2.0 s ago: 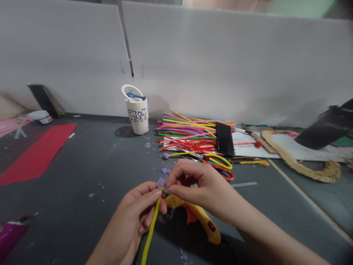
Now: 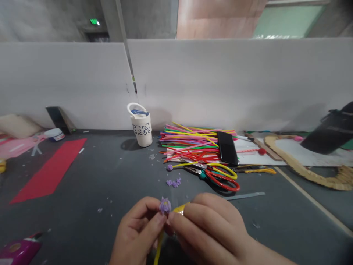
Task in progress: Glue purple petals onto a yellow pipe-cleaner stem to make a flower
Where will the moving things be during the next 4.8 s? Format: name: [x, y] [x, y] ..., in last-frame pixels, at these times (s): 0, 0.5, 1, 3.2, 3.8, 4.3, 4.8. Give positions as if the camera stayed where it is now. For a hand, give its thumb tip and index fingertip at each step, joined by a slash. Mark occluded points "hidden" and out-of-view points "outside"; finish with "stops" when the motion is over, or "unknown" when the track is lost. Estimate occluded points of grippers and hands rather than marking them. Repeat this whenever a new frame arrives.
yellow pipe-cleaner stem with purple flower head: [164, 208] [165, 214] [167, 211] [160, 215] [164, 215] [160, 209] [154, 199]
right hand: [181, 224]/[167, 222] [178, 226]/[167, 224] [177, 210]/[171, 213] [180, 232]/[167, 223] [182, 222]/[171, 222] [173, 200]/[186, 200] [186, 208]/[182, 227]

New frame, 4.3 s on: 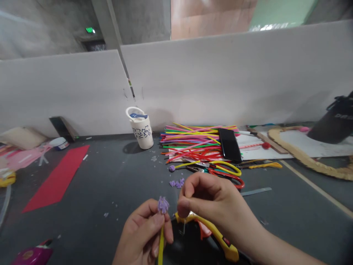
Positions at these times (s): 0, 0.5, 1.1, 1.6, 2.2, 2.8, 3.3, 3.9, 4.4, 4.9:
yellow pipe-cleaner stem with purple flower head: [163, 211] [156, 202] [160, 203] [164, 210] [167, 208] [166, 206] [166, 206] [167, 208] [170, 208] [165, 206]
left hand: [169, 210]/[165, 220] [161, 202]/[158, 210] [165, 206]/[162, 206] [167, 212]/[165, 214] [170, 211]/[167, 214] [174, 210]/[169, 213] [172, 210]/[168, 214] [172, 211]/[167, 213] [177, 212]/[171, 212] [170, 208]/[168, 210]
right hand: [174, 202]/[188, 202] [188, 209]/[185, 229] [180, 213]/[177, 224] [184, 211]/[175, 222] [176, 210]/[170, 211] [176, 206]/[171, 215] [175, 209]/[172, 219] [175, 213]/[167, 199] [176, 214]/[168, 203] [179, 210]/[180, 203]

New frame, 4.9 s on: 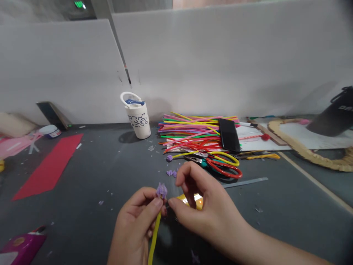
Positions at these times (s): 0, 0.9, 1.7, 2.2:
left hand: [167, 197]/[164, 199] [167, 199]/[168, 208] [162, 189]/[163, 200] [163, 194]/[162, 201]
right hand: [176, 199]/[178, 192] [174, 198]/[181, 189] [184, 176]/[195, 198] [201, 207]/[208, 212]

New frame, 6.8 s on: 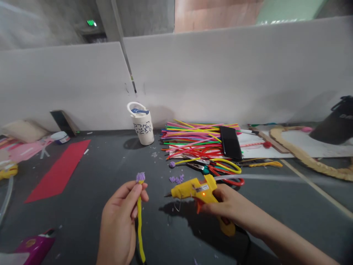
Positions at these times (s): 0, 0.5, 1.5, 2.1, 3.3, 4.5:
yellow pipe-cleaner stem with purple flower head: [140, 183] [139, 182] [133, 180] [146, 183] [150, 182] [161, 192]
yellow hot glue gun: [203, 193] [189, 202] [187, 197] [170, 194] stops
small purple petal: hidden hidden hidden [172, 179] hidden [164, 184]
left hand: [144, 182]/[144, 186] [142, 176]/[143, 181] [136, 179]/[137, 184] [150, 183]/[151, 190] [152, 182]/[156, 193] [161, 198]/[168, 198]
right hand: [201, 205]/[200, 207] [192, 204]/[204, 223] [189, 204]/[202, 220] [177, 183]/[177, 181] [161, 172]/[161, 169] [166, 190]/[166, 197]

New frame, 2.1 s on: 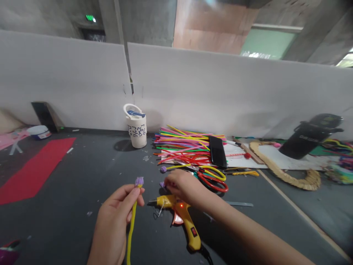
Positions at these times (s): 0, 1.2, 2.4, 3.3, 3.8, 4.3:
yellow pipe-cleaner stem with purple flower head: [138, 187] [143, 186] [155, 196] [149, 199] [152, 202] [153, 202]
left hand: [143, 186]/[142, 194] [145, 186]/[147, 197] [154, 202]/[160, 203] [147, 205]/[155, 210] [150, 209]/[162, 210] [150, 210]/[162, 209]
right hand: [168, 188]/[167, 186] [153, 176]/[152, 173] [160, 194]/[160, 200] [167, 204]/[160, 208] [164, 208]/[156, 208] [164, 208]/[157, 209]

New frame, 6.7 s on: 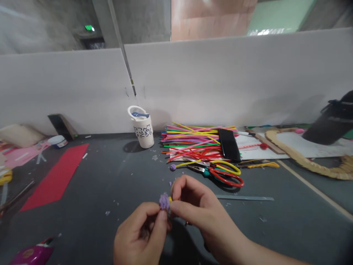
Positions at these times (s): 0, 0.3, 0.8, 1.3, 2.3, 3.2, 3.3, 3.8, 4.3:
left hand: [164, 207]/[169, 220] [165, 206]/[166, 224] [163, 208]/[170, 221] [161, 208]/[171, 215] [162, 208]/[170, 210] [163, 209]/[171, 216] [163, 209]/[171, 217] [163, 208]/[170, 213] [163, 210]/[171, 217]
right hand: [169, 205]/[179, 200] [176, 198]/[171, 203] [173, 203]/[167, 206] [174, 205]/[167, 208] [175, 202]/[172, 211] [174, 201]/[169, 210] [174, 202]/[170, 211] [174, 201]/[168, 209] [175, 201]/[171, 208]

